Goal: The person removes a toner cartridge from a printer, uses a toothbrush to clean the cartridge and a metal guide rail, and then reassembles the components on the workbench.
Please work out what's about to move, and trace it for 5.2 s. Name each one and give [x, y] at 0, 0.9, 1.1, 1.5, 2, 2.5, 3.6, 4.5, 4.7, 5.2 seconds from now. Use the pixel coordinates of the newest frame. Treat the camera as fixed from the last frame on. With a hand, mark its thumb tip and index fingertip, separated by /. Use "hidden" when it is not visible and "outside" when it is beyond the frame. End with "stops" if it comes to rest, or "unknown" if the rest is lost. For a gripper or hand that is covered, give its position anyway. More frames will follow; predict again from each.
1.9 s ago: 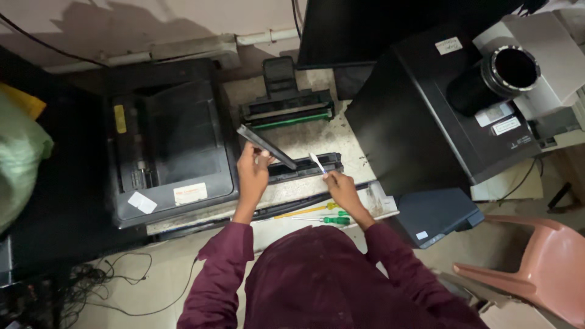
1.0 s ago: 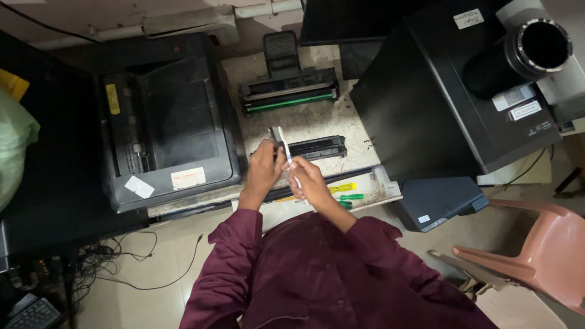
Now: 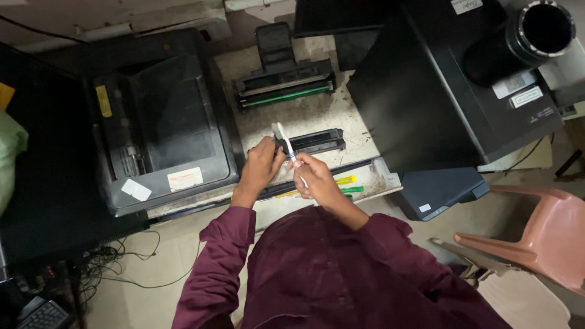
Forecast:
white toothbrush: [292, 157] [303, 161] [300, 172] [322, 178] [323, 175] [307, 162] [298, 168] [322, 185] [303, 163] [303, 164]
right hand: [299, 168]/[293, 172] [305, 174]/[300, 176] [301, 177]/[297, 179] [323, 181]/[324, 182] [323, 176]/[322, 178] [309, 168]/[304, 174] [303, 174]/[301, 177] [322, 189]/[323, 192] [308, 174]/[304, 180] [307, 176]/[303, 180]

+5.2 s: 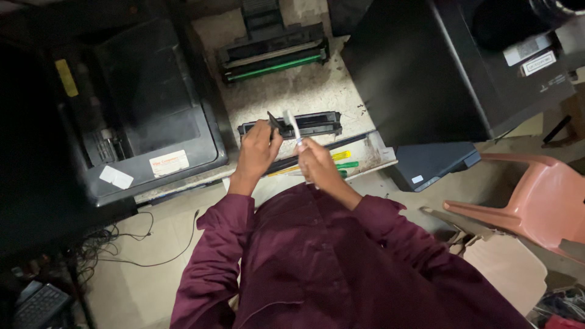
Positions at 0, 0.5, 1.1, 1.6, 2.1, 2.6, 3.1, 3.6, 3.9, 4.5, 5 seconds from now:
white toothbrush: [299, 141] [295, 148] [325, 151] [337, 144] [294, 139] [300, 131] [300, 129] [299, 133] [305, 143] [317, 147] [312, 143]
right hand: [304, 153]/[300, 157] [299, 154]/[298, 157] [326, 159]/[328, 161] [335, 148]/[336, 149] [292, 143]/[287, 146] [301, 136]/[297, 140] [305, 136]/[297, 143] [306, 141]/[302, 150] [304, 145]/[303, 149] [317, 152]/[320, 151] [316, 150]/[313, 154]

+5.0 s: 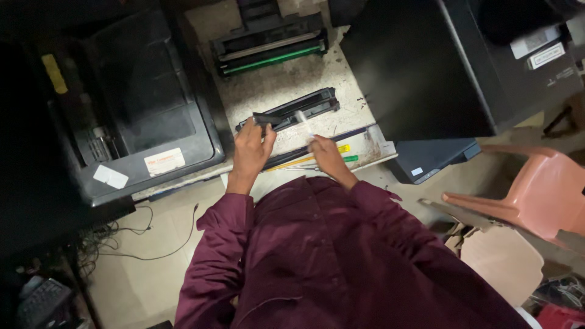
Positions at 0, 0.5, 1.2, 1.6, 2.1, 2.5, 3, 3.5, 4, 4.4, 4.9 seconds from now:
long metal guide rail: [268, 119] [268, 120] [263, 127] [253, 148] [249, 150] [244, 142] [253, 122] [277, 122] [285, 123] stops
white toothbrush: [309, 136] [303, 134] [321, 119] [305, 180] [297, 177] stops
left hand: [270, 127]/[263, 133] [269, 128]/[263, 134] [266, 133]/[259, 139] [259, 152]/[254, 146] [252, 156]/[247, 156] [249, 149]/[244, 153] [263, 126]/[259, 128] [276, 133]/[275, 131] [251, 169]/[248, 164] [262, 173]/[256, 150] [270, 180]/[259, 154]
right hand: [314, 143]/[310, 148] [300, 137]/[305, 137] [329, 129]/[329, 120] [312, 185]/[308, 177] [316, 181]/[312, 179] [304, 173]/[307, 169] [295, 141]/[298, 139] [324, 129]/[315, 121] [315, 112]/[309, 111] [311, 116]/[305, 116] [311, 117]/[305, 116]

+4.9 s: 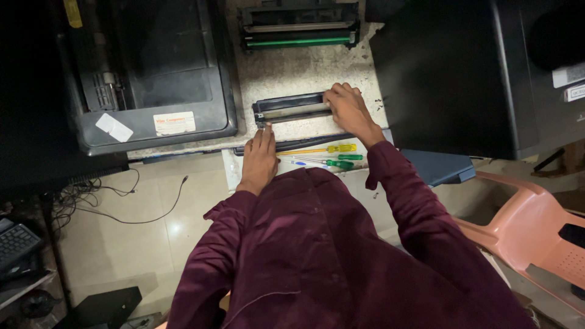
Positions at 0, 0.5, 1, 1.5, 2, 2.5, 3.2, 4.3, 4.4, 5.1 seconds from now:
left hand: [277, 161]/[271, 132] [277, 161]/[271, 133] [276, 158]/[272, 133] [276, 158]/[271, 134] [276, 158]/[271, 133] [277, 158]/[272, 134] [276, 158]/[272, 134] [288, 135]/[285, 125] [304, 121]/[303, 109] [324, 115]/[329, 88]
right hand: [332, 105]/[327, 103] [333, 110]/[328, 108] [339, 110]/[331, 105] [333, 107]/[327, 104] [333, 106]/[327, 104] [331, 106]/[325, 104] [322, 108]/[325, 105] [351, 111]/[355, 96] stops

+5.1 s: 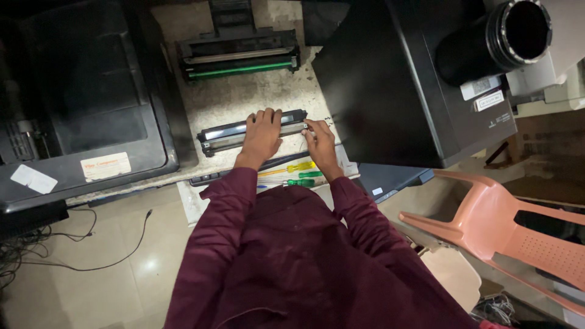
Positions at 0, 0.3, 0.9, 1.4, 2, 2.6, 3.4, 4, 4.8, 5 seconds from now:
left hand: [278, 139]/[278, 112] [275, 139]/[278, 115] [274, 140]/[276, 116] [267, 138]/[274, 116] [268, 136]/[273, 116] [270, 135]/[273, 117] [267, 140]/[275, 117] [269, 138]/[275, 117] [279, 141]/[280, 126] [279, 140]/[278, 123]
right hand: [304, 132]/[304, 121] [303, 134]/[303, 123] [299, 135]/[301, 124] [304, 134]/[299, 128] [302, 126]/[301, 125] [300, 126]/[298, 124] [303, 132]/[307, 128] [290, 154]/[287, 137] [294, 142]/[300, 129] [292, 141]/[295, 129]

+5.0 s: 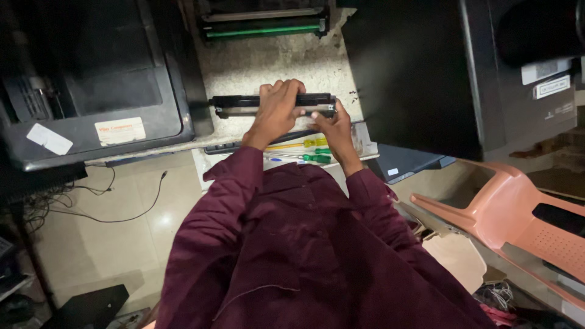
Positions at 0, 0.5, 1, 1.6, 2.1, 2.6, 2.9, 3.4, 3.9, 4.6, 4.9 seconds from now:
long metal guide rail: [276, 111] [290, 118] [290, 125] [322, 115] [324, 123] [309, 134] [290, 118] [277, 104] stops
long black cartridge housing: [274, 104] [287, 108] [288, 115] [326, 99] [330, 109] [308, 127] [291, 113] [277, 98] stops
large green-handled screwdriver: [305, 157] [305, 157] [305, 157] [305, 157] [305, 157] [305, 157] [305, 157] [305, 157] [307, 156] [356, 138] [354, 106]
left hand: [302, 112]/[303, 93] [320, 119]/[325, 92] [333, 124]/[342, 77] [245, 129]/[215, 89] [243, 123]/[229, 95] [262, 140]/[244, 119] [250, 128]/[228, 104] [253, 128]/[221, 104] [252, 134]/[225, 109] [246, 143]/[232, 123] [250, 146]/[239, 126]
right hand: [315, 114]/[320, 101] [342, 107]/[341, 102] [363, 109]/[360, 113] [411, 105]/[402, 91] [409, 112]/[409, 102] [356, 132]/[366, 125] [324, 121]/[347, 109] [320, 112]/[335, 89] [318, 161]/[316, 156] [356, 142]/[360, 137] [355, 108]/[358, 104]

